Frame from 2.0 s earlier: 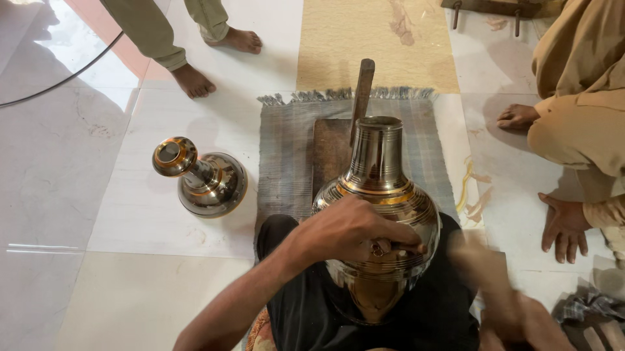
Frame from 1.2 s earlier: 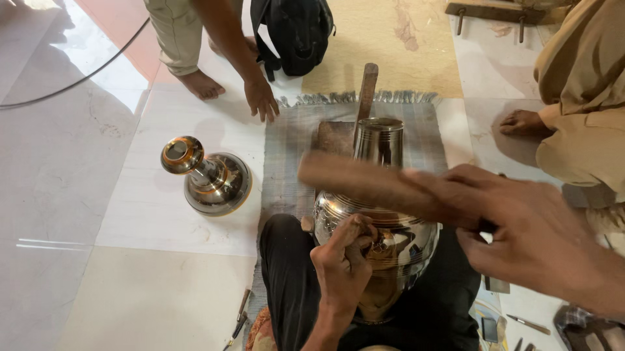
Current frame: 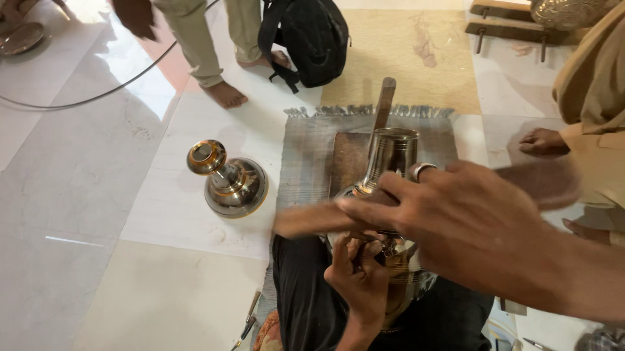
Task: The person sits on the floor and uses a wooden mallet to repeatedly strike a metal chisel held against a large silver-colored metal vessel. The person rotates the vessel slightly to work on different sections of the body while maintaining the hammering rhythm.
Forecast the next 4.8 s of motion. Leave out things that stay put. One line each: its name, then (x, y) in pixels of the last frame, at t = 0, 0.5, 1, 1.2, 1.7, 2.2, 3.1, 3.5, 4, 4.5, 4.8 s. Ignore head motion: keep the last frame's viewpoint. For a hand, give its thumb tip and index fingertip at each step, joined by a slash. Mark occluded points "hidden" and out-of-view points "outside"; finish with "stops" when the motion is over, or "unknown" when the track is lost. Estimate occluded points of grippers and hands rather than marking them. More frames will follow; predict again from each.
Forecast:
wooden mallet stick: (430, 203) (454, 210) (453, 227) (478, 264) (479, 287) (519, 305) (511, 306) (498, 247) (476, 216) (477, 223) (487, 240)
small metal chisel: (365, 237) (369, 232) (376, 232) (395, 218) (411, 232) (429, 253) (425, 251) (392, 233) (374, 226) (395, 225) (402, 230)
left hand: (367, 247)/(358, 223) (366, 243)/(372, 223) (374, 232)/(382, 222) (392, 225)/(406, 208) (393, 237)/(425, 222) (402, 246)/(440, 246) (396, 245)/(438, 248) (370, 231)/(395, 226) (365, 226)/(375, 219) (376, 227)/(392, 207) (371, 242)/(403, 217)
right hand: (426, 220)/(353, 198) (469, 239)/(397, 186) (501, 263)/(462, 208) (462, 295)/(480, 242) (469, 318)/(487, 276) (476, 304)/(492, 258) (487, 314)/(515, 271) (498, 292)/(497, 243) (512, 251)/(457, 197) (493, 254)/(488, 198) (507, 284)/(492, 238)

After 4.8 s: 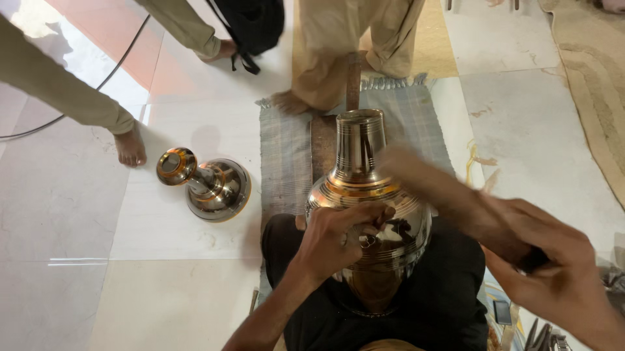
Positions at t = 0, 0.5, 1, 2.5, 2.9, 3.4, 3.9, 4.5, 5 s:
wooden mallet stick: (474, 214) (470, 304) (468, 308) (471, 167) (453, 173) (509, 268) (479, 295) (514, 287) (503, 190)
small metal chisel: (383, 217) (397, 225) (409, 235) (363, 207) (366, 207) (398, 226) (403, 206) (394, 220) (378, 200)
left hand: (353, 233)/(381, 204) (377, 221)/(412, 221) (385, 222)/(421, 230) (350, 219)/(348, 186) (356, 210)/(365, 197) (378, 222)/(408, 215) (385, 209)/(412, 195) (367, 215)/(412, 210) (359, 199)/(381, 178)
right hand: (497, 258)/(478, 213) (483, 315)/(490, 291) (456, 329)/(482, 295) (485, 188)/(413, 148) (476, 204)/(426, 154) (504, 291)/(509, 242) (475, 309)/(482, 269) (498, 307)/(524, 262) (497, 233)/(485, 176)

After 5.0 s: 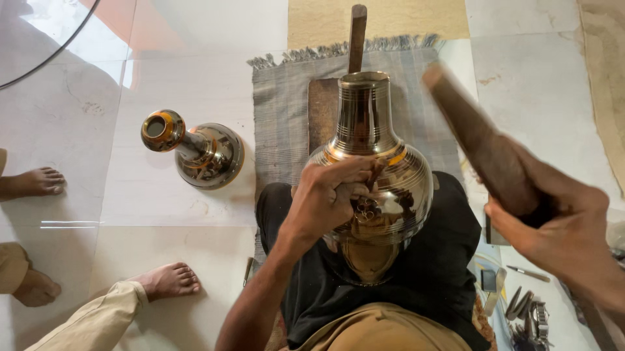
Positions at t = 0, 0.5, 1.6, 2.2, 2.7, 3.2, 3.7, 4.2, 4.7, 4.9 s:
wooden mallet stick: (500, 168) (435, 126) (512, 199) (474, 260) (516, 219) (464, 179) (440, 139) (395, 132) (470, 177) (492, 196)
small metal chisel: (372, 178) (344, 173) (375, 192) (388, 202) (384, 186) (370, 181) (339, 180) (339, 184) (363, 192) (376, 189)
left hand: (352, 177)/(376, 155) (336, 187)/(336, 159) (346, 195)/(380, 176) (360, 199)/(395, 192) (362, 193)/(389, 174) (348, 188)/(372, 161) (337, 188)/(341, 175) (332, 196)/(338, 175) (351, 193)/(367, 175) (347, 197)/(376, 175)
right hand: (490, 211)/(484, 153) (458, 147)/(387, 102) (514, 225)/(520, 157) (474, 286)/(488, 248) (491, 251)/(505, 210) (494, 220)/(467, 164) (481, 152)/(401, 114) (440, 172)/(362, 139) (508, 208)/(462, 151) (513, 222)/(498, 168)

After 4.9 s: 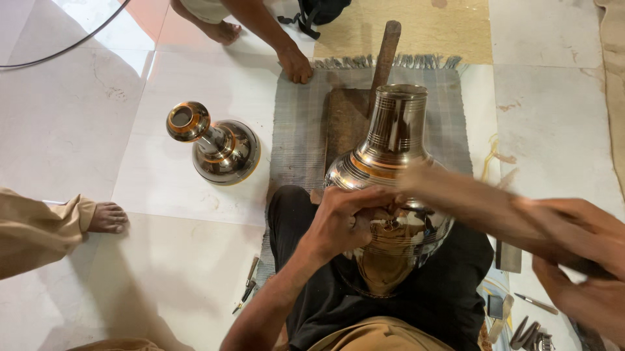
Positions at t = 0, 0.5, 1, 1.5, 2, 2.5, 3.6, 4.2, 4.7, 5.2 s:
wooden mallet stick: (513, 224) (534, 299) (477, 278) (486, 201) (462, 162) (481, 157) (498, 225) (482, 291) (464, 249) (456, 176)
small metal chisel: (395, 205) (411, 228) (378, 200) (382, 201) (360, 198) (346, 205) (392, 217) (409, 244) (355, 205) (353, 208)
left hand: (364, 209)/(397, 190) (371, 224)/(418, 218) (372, 194)/(385, 182) (372, 194)/(383, 179) (357, 201)/(361, 183) (355, 207)/(347, 192) (369, 215)/(395, 201) (380, 235)/(416, 238) (360, 209)/(362, 197) (349, 214)/(352, 196)
right hand: (533, 253)/(522, 197) (511, 313)/(513, 277) (467, 301)/(490, 262) (513, 230)/(494, 169) (494, 195)/(413, 152) (464, 194)/(379, 154) (512, 258)/(491, 200) (484, 312)/(501, 282) (457, 275)/(476, 231) (491, 221)/(405, 169)

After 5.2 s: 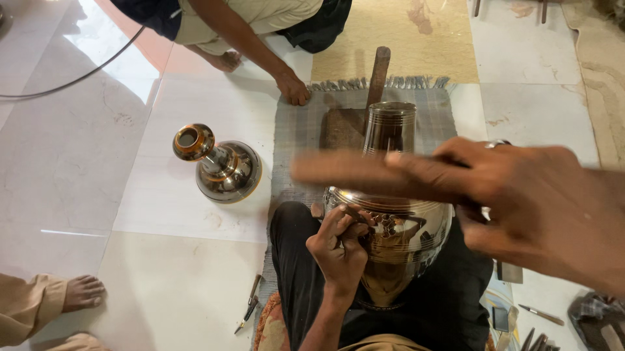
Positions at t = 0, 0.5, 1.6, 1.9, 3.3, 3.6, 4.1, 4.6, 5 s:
wooden mallet stick: (449, 178) (468, 185) (457, 205) (481, 232) (445, 228) (420, 192) (471, 200) (458, 291) (474, 312)
small metal chisel: (355, 215) (352, 224) (365, 229) hidden (358, 229) (349, 230) (375, 231) (404, 233) (413, 253)
left hand: (352, 221)/(354, 203) (354, 228)/(343, 210) (357, 230)/(364, 216) (367, 225)/(385, 215) (351, 237)/(349, 213) (349, 236)/(351, 219) (350, 229)/(334, 213) (379, 233)/(413, 226) (396, 247)/(430, 250)
right hand: (485, 219)/(402, 175) (474, 222)/(393, 182) (489, 230)/(413, 195) (507, 263)/(465, 205) (454, 252)/(436, 205) (446, 228)/(374, 186) (457, 229)/(395, 194) (445, 315)/(467, 276) (461, 328)/(482, 292)

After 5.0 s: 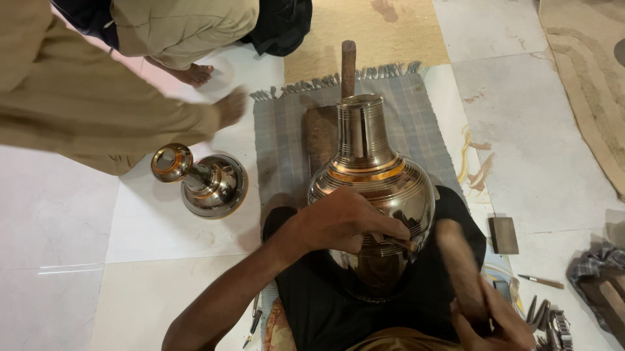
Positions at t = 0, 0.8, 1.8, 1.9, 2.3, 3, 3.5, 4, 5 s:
wooden mallet stick: (469, 291) (454, 246) (494, 225) (474, 243) (462, 288) (457, 303) (443, 283) (449, 284) (425, 191)
small metal chisel: (395, 242) (346, 225) (378, 214) (382, 219) (397, 240) (396, 261) (403, 241) (396, 244) (347, 220)
large silver metal vessel: (371, 200) (371, 200) (371, 200) (371, 200) (371, 200) (376, 204) (370, 196) (376, 197) (377, 185)
left hand: (378, 238)/(410, 238) (346, 224)/(350, 222) (349, 234)/(372, 210) (353, 232)/(382, 211) (377, 232)/(415, 238) (377, 245)/(407, 253) (373, 225)/(412, 231) (367, 229)/(408, 235) (343, 221)/(339, 209)
right hand: (457, 308)/(474, 270) (457, 274)/(458, 223) (486, 257)/(477, 196) (489, 276)/(500, 221) (460, 309)/(473, 281) (441, 304)/(451, 280) (433, 308)/(445, 284) (449, 302)/(468, 276) (450, 223)/(407, 172)

